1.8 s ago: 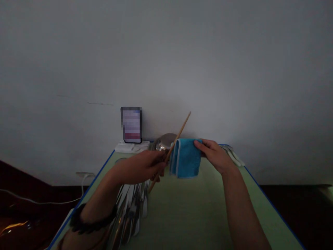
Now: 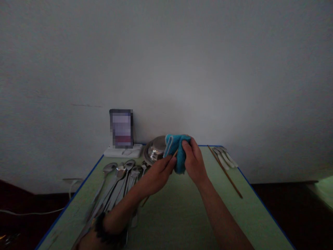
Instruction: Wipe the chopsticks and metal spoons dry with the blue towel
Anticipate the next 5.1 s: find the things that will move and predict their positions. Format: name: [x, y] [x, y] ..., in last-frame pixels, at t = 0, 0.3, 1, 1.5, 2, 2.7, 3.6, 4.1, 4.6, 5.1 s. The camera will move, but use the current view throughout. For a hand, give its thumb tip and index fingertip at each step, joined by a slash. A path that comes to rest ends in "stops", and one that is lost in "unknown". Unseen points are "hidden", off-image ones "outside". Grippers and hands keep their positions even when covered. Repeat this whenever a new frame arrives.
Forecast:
wooden chopstick: [171, 161] [173, 159] [161, 185] [157, 160] [153, 150] [153, 153] [158, 159] [152, 157] [155, 158] [155, 158]
blue towel: [177, 151] [177, 154] [180, 159] [179, 151] [177, 161] [168, 165] [190, 152] [189, 153] [185, 155] [183, 157]
left hand: [178, 159]/[177, 168] [177, 162]/[178, 170] [177, 163]/[165, 179] [171, 158]/[165, 168] [168, 154]/[164, 151] [168, 151]/[164, 160] [164, 152]/[166, 149] [162, 154]/[159, 165] [164, 156]/[164, 163] [165, 157]/[163, 165]
right hand: [184, 142]/[181, 144] [188, 140]/[182, 147] [192, 141]/[180, 147] [192, 139]/[182, 139] [189, 141]/[178, 144] [165, 161]/[167, 148] [207, 138]/[205, 136] [208, 140]/[203, 136] [198, 141]/[196, 136] [189, 146]/[188, 138]

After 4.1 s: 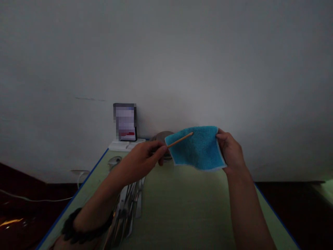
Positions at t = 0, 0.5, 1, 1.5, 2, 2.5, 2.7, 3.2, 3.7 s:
wooden chopstick: [158, 151] [160, 152] [160, 153] [159, 154] [158, 153] [149, 158] stops
blue towel: [196, 148] [192, 150] [189, 153] [188, 154] [187, 155] [186, 157] stops
right hand: [216, 135]/[211, 131] [206, 135]/[203, 131] [196, 141]/[195, 132] [196, 140]/[194, 134] [193, 142]/[191, 135] [190, 143]/[187, 138] [191, 144]/[187, 139] stops

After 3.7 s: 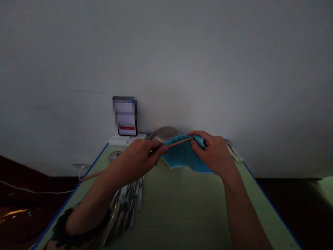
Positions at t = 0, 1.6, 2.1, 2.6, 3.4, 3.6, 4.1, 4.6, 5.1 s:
wooden chopstick: [148, 153] [171, 146] hidden hidden [174, 153] [174, 156] [171, 161] [172, 160] [175, 162]
blue towel: [186, 153] [194, 144] [183, 144] [184, 141] [182, 147] [182, 145] stops
left hand: [169, 149]/[164, 156] [174, 146]/[172, 152] [174, 143]/[176, 138] [175, 146]/[177, 147] unknown
right hand: [192, 142]/[187, 136] [190, 128]/[177, 129] [192, 128]/[180, 129] [193, 129]/[188, 123] [194, 130]/[189, 139] [191, 130]/[189, 139] stops

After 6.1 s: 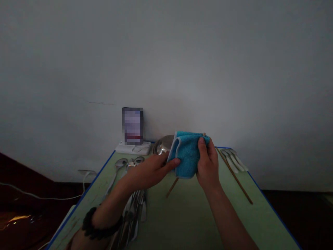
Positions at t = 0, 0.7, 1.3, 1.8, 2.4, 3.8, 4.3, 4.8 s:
wooden chopstick: [184, 167] [163, 155] hidden hidden hidden [169, 150] [182, 151] [175, 151]
blue towel: [187, 153] [171, 142] [163, 140] [163, 138] [165, 138] [174, 135] [187, 136] [179, 133]
left hand: [179, 159]/[175, 169] [166, 142]/[169, 147] [156, 139]/[161, 138] [150, 143]/[150, 136] [156, 146]/[150, 129] [161, 144]/[167, 136] [166, 152]/[168, 143] [168, 151]/[166, 164]
right hand: [201, 140]/[196, 144] [178, 131]/[177, 133] [174, 133]/[172, 128] [179, 132]/[180, 128] [185, 128]/[182, 127] [188, 128]/[182, 129] [204, 130]/[199, 129] [197, 130]/[191, 134]

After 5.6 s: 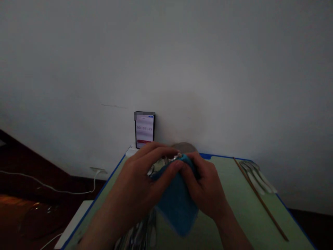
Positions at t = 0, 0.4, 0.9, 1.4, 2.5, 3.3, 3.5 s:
wooden chopstick: [173, 167] [172, 168] [173, 170] [195, 178] [187, 173] [182, 167] [179, 168]
blue towel: [177, 194] [176, 194] [178, 192] [199, 157] [191, 146] [194, 146] [190, 149]
left hand: [179, 163]/[179, 153] [177, 165]/[181, 159] [178, 164]/[181, 158] [190, 182]/[177, 143] [183, 171]/[178, 185] [176, 168]/[175, 181] [173, 178]/[172, 188]
right hand: [178, 167]/[176, 164] [179, 171]/[175, 165] [180, 170]/[176, 164] [222, 143]/[215, 146] [220, 143]/[212, 150] [224, 141]/[214, 141] [223, 144]/[213, 142]

